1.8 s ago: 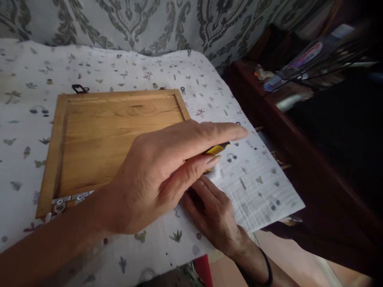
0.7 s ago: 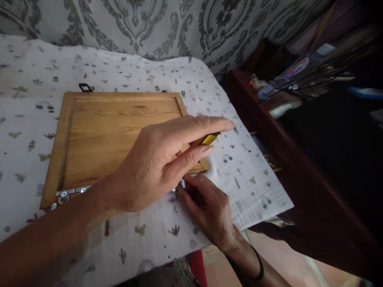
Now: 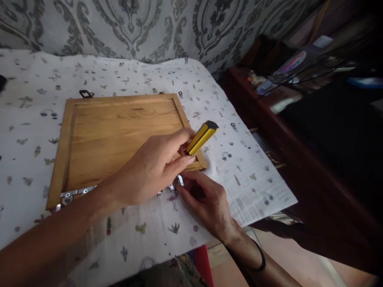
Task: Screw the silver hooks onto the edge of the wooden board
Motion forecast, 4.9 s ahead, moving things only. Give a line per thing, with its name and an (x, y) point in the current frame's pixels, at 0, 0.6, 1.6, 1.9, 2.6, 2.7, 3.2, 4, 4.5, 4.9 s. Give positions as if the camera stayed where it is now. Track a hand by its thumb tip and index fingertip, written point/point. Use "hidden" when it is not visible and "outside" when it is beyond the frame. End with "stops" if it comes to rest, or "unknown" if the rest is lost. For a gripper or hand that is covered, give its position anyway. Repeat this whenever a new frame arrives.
yellow and black screwdriver: (198, 142) (191, 139) (199, 141) (202, 141) (205, 143) (205, 142) (204, 142) (202, 145) stops
left hand: (191, 154)/(199, 153) (176, 163)/(180, 173) (175, 165)/(177, 174) stops
right hand: (179, 184)/(177, 177) (181, 186)/(177, 173) (182, 176)/(176, 177) (183, 175)/(178, 176) (182, 174)/(179, 176) (182, 174)/(178, 175) (184, 174)/(178, 175) (176, 185)/(176, 179) stops

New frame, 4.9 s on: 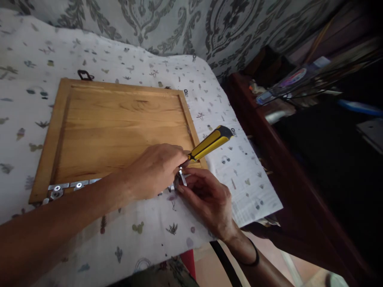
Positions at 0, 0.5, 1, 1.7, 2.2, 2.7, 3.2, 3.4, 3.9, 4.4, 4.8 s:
right hand: (179, 186)/(182, 172) (180, 187)/(182, 172) (185, 181)/(181, 180) (184, 185)/(181, 185) (180, 186)/(179, 194) (181, 185)/(181, 193) (181, 185)/(180, 192) (179, 186)/(179, 192) (184, 184)/(181, 182) stops

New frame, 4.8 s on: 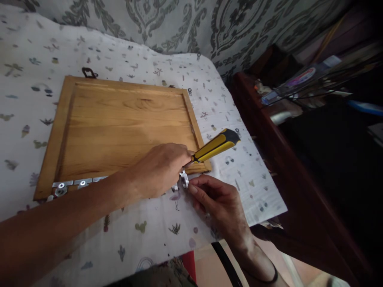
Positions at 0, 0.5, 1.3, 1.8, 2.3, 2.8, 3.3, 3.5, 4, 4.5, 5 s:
right hand: (186, 185)/(186, 185) (194, 174)/(192, 172) (186, 173)/(185, 173) (188, 173)/(187, 176) (188, 173)/(187, 179) (190, 175)/(184, 184) (187, 175)/(183, 182) (188, 178)/(183, 177) (183, 184)/(183, 177) (187, 187)/(185, 178) (187, 186)/(183, 178)

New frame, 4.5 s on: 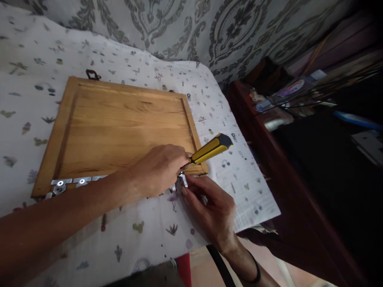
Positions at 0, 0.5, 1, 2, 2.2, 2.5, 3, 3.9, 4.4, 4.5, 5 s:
yellow and black screwdriver: (206, 151) (205, 151) (205, 151) (210, 143) (218, 146) (231, 150) (256, 152) hidden hidden hidden (219, 171)
left hand: (178, 167)/(181, 173) (176, 166)/(181, 173) (177, 166)/(181, 174) (218, 152)/(230, 137) unknown

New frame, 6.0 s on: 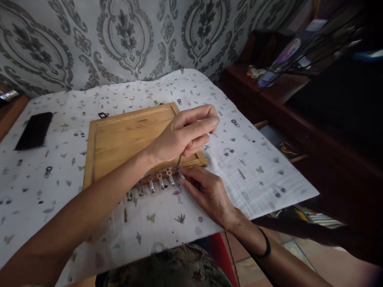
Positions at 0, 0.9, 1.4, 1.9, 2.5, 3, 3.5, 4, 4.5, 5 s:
yellow and black screwdriver: (182, 152) (183, 128) (166, 152) (158, 165) (158, 167) (160, 167) (163, 154) (160, 153) (165, 139) (169, 137)
left hand: (236, 115)/(207, 135) (210, 103)/(194, 129) (206, 80)/(182, 125) (169, 164)/(173, 170) (171, 167)/(173, 173) (171, 167)/(174, 172) (180, 148)/(178, 159) (171, 93)/(177, 135) (189, 100)/(189, 138) (195, 106)/(193, 139)
right hand: (182, 178)/(175, 174) (181, 178)/(176, 175) (180, 179)/(175, 173) (180, 178)/(175, 173) (179, 179)/(176, 168) (180, 180)/(179, 163) stops

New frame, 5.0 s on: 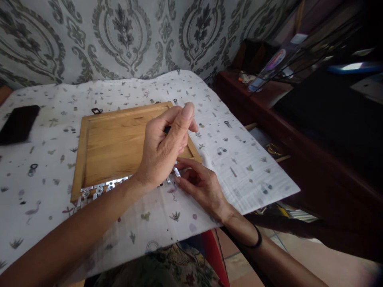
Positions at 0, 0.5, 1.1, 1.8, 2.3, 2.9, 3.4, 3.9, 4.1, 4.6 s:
yellow and black screwdriver: (168, 132) (182, 130) (179, 125) (180, 142) (181, 154) hidden hidden (183, 125) (180, 130) hidden
left hand: (195, 101)/(191, 135) (200, 112)/(192, 127) (201, 110)/(190, 129) (212, 109)/(208, 120) (216, 99)/(210, 120) (238, 104)/(222, 132) (220, 104)/(209, 126) (203, 102)/(195, 117) (218, 97)/(196, 129) (228, 104)/(203, 127)
right hand: (175, 177)/(174, 161) (175, 177)/(175, 162) (172, 177)/(171, 164) (175, 176)/(173, 161) (175, 176)/(174, 159) (172, 176)/(175, 169) (171, 176)/(171, 165) (170, 177)/(172, 166) (171, 175)/(175, 170) (169, 164)/(174, 175)

